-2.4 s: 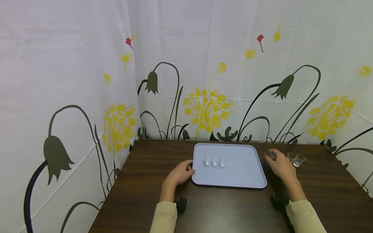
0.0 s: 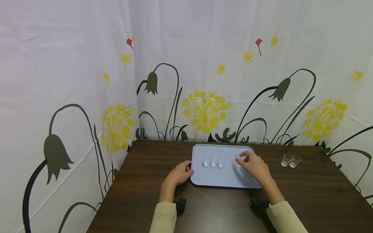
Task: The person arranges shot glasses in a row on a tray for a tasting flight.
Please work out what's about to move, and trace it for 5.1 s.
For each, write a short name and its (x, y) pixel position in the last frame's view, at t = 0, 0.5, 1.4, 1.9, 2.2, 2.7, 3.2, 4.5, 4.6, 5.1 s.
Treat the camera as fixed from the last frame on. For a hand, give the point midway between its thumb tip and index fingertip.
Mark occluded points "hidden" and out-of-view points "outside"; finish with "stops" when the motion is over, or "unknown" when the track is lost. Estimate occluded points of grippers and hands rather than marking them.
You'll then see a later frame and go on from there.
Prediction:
clear shot glass: (239, 159) (234, 162) (230, 163) stops
right hand: (230, 157) (226, 160) (223, 161) (221, 162) (221, 162) (221, 162) (232, 158) (268, 150) (271, 150) (276, 152)

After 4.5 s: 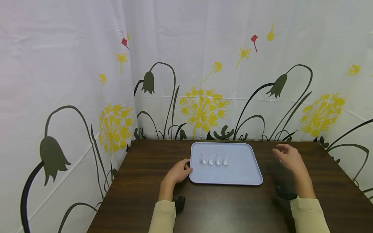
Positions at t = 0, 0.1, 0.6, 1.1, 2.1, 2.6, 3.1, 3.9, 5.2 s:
clear shot glass: (284, 157) (284, 157) (284, 157) (284, 157) (281, 157) (280, 157) (279, 156) (264, 152) (241, 157)
right hand: (266, 147) (269, 147) (274, 149) (275, 150) (274, 152) (271, 155) (271, 155) (255, 152) (232, 157)

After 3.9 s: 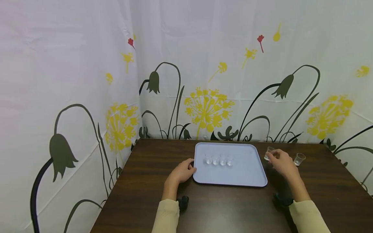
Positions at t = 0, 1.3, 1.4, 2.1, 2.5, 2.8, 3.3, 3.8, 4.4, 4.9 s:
clear shot glass: (269, 153) (246, 158) (244, 158) (239, 160) stops
right hand: (260, 153) (236, 158) (235, 158) (231, 160) (230, 160) (230, 160) (230, 160) (234, 161) (245, 158) (261, 150)

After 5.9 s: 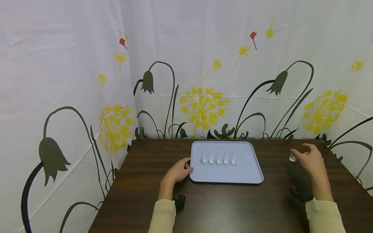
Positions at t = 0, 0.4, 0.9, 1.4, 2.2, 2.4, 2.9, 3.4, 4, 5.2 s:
clear shot glass: (294, 156) (294, 156) (294, 156) (295, 155) (295, 155) (295, 155) (294, 155) (288, 153) (275, 150) (248, 155)
right hand: (290, 146) (289, 148) (289, 150) (289, 151) (287, 154) (287, 154) (287, 154) (282, 151) (267, 149) (240, 155)

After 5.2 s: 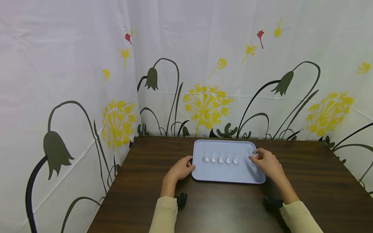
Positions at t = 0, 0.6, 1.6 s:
clear shot glass: (252, 155) (245, 158) (245, 158)
right hand: (243, 155) (238, 158) (237, 159)

